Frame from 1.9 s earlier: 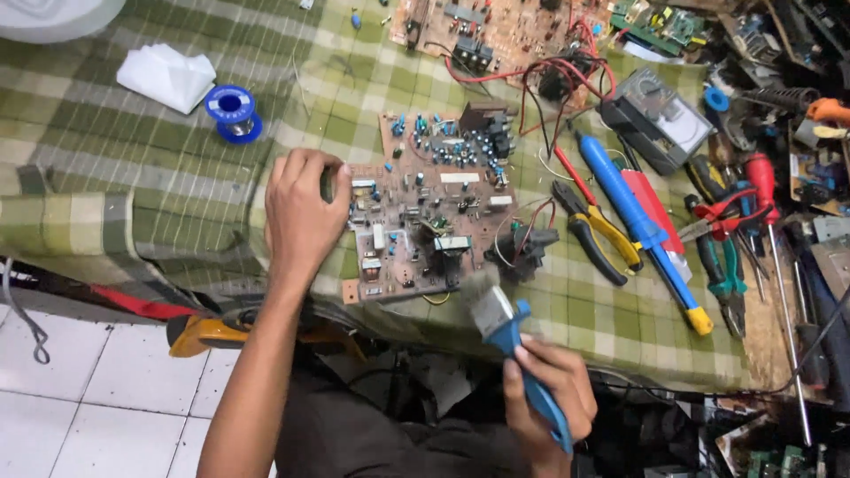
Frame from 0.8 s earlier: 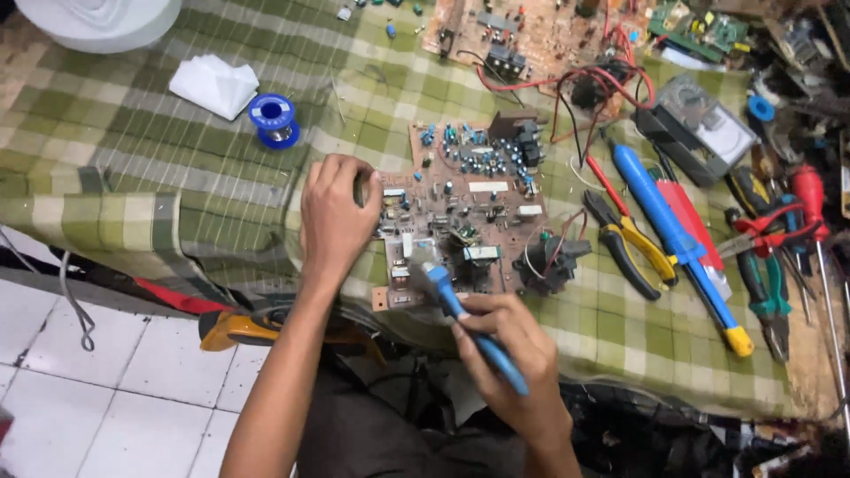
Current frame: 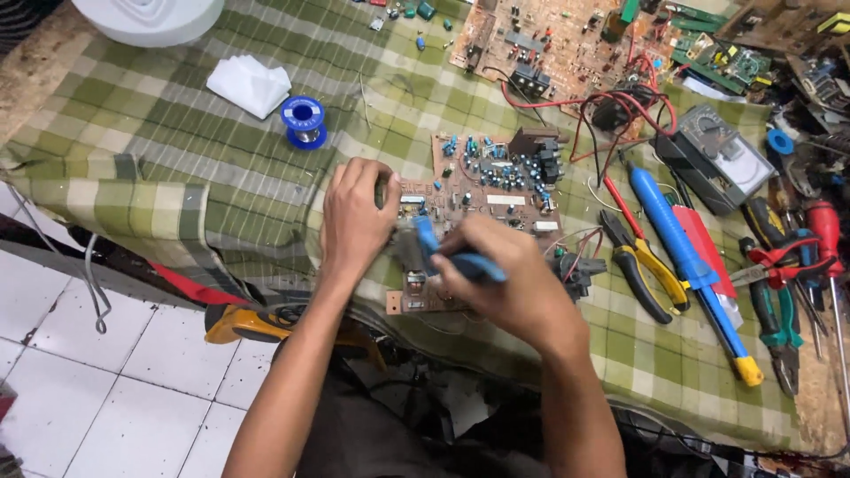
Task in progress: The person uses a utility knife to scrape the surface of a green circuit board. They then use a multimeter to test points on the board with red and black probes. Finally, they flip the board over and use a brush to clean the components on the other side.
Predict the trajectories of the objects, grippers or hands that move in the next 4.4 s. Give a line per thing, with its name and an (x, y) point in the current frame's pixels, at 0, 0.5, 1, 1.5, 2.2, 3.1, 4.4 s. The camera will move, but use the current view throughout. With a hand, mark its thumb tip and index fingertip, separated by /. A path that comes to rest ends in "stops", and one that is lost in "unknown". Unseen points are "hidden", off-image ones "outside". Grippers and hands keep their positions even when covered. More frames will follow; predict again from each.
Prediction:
blue-handled paintbrush: (445, 252) (474, 229) (476, 206) (455, 178) (474, 217) (504, 185) (566, 139)
right hand: (440, 264)/(446, 258) (467, 227)/(476, 229) (469, 205)/(478, 206) (446, 176)/(457, 179) (466, 214)/(480, 220) (506, 201)/(521, 200) (563, 146)/(575, 137)

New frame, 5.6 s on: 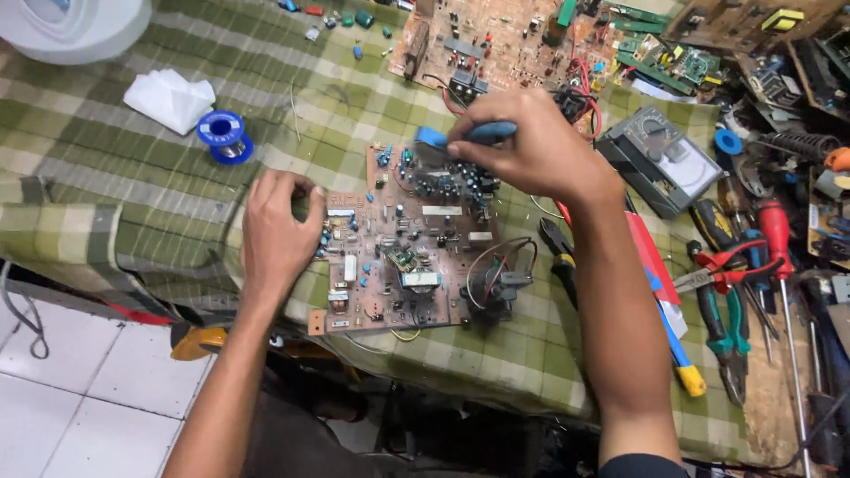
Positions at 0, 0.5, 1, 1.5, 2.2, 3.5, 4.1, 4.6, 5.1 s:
blue-handled paintbrush: (449, 142) (450, 138) (488, 155) (521, 177) (524, 176) (495, 165) (424, 180) (424, 146) (422, 159)
right hand: (451, 155)/(449, 151) (451, 145)/(456, 140) (496, 162)/(497, 164) (508, 189)/(515, 187) (509, 181)/(523, 182) (493, 159)/(497, 157) (427, 194)/(429, 190) (420, 159)/(423, 152) (425, 172)/(418, 162)

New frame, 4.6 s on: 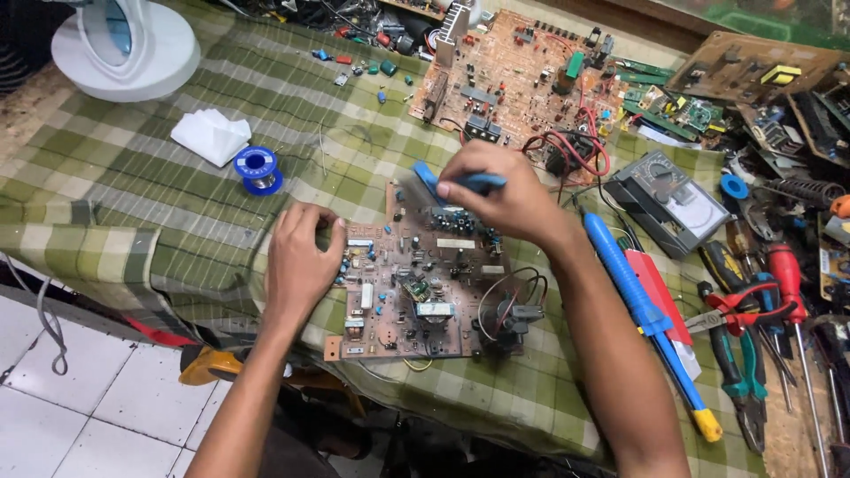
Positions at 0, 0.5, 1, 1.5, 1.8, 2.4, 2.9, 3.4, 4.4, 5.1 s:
blue-handled paintbrush: (442, 185) (440, 196) (442, 190) (457, 163) (464, 162) (465, 218) (459, 289) (456, 292) (386, 353) (452, 428)
right hand: (439, 196)/(442, 190) (442, 208)/(436, 198) (441, 197)/(435, 187) (458, 164)/(462, 165) (462, 159)/(466, 164) (465, 223)/(477, 222) (467, 288)/(472, 277) (451, 301)/(457, 290) (377, 371)/(381, 362) (461, 455)/(461, 440)

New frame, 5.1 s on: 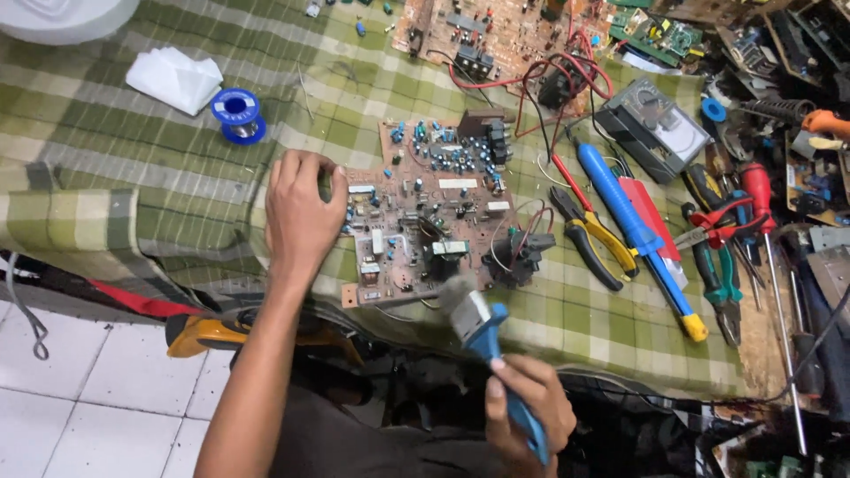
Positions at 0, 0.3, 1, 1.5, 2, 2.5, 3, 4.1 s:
blue-handled paintbrush: (493, 353) (502, 352) (567, 326) (638, 245) (605, 248) stops
large circuit board with green underside: (432, 214) (432, 214) (432, 214) (432, 214) (432, 214) (432, 214) (422, 217) (479, 153)
left hand: (336, 172)/(327, 172) (338, 173)/(329, 173) (337, 172)/(329, 173) (340, 174)/(332, 171) (339, 172)/(329, 170) (371, 323)/(352, 284) (365, 316)/(337, 301) (602, 229)/(633, 178)
right hand: (499, 378)/(496, 364) (511, 371)/(508, 361) (590, 336)/(584, 329) (632, 272)/(654, 246) (619, 351)/(659, 302) (507, 259)/(542, 212) (493, 254)/(531, 209) (478, 267)/(446, 232)

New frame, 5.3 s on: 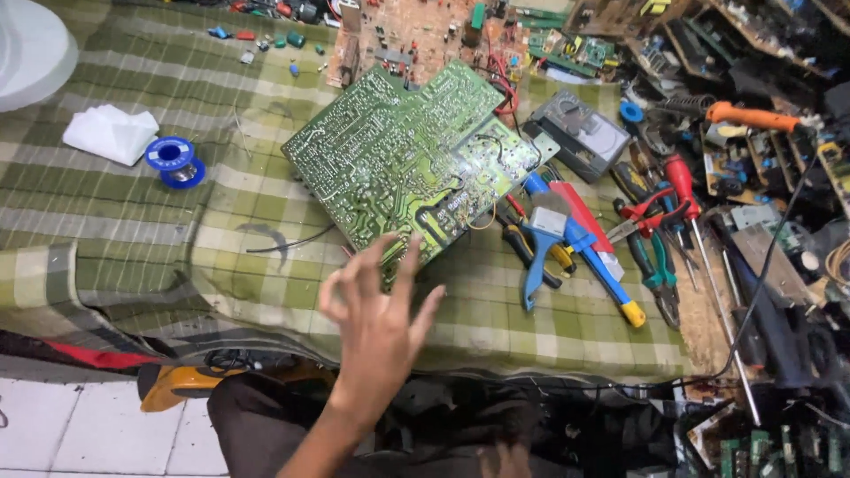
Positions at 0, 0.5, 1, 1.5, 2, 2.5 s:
large circuit board with green underside: (409, 162) (396, 154) (384, 178) (376, 161) stops
small teal circuit module: hidden hidden (425, 254) (429, 276) (429, 336) (471, 261)
left hand: (447, 290)/(422, 233) (373, 255)/(369, 204) (342, 258)/(313, 216) (337, 232)/(283, 193) (376, 327)/(368, 306) (427, 257)/(406, 239)
right hand: (484, 456)/(507, 430) (504, 455)/(511, 463) (486, 438)/(478, 436) (417, 280)/(426, 258) (416, 353)/(429, 329) (450, 283)/(462, 251)

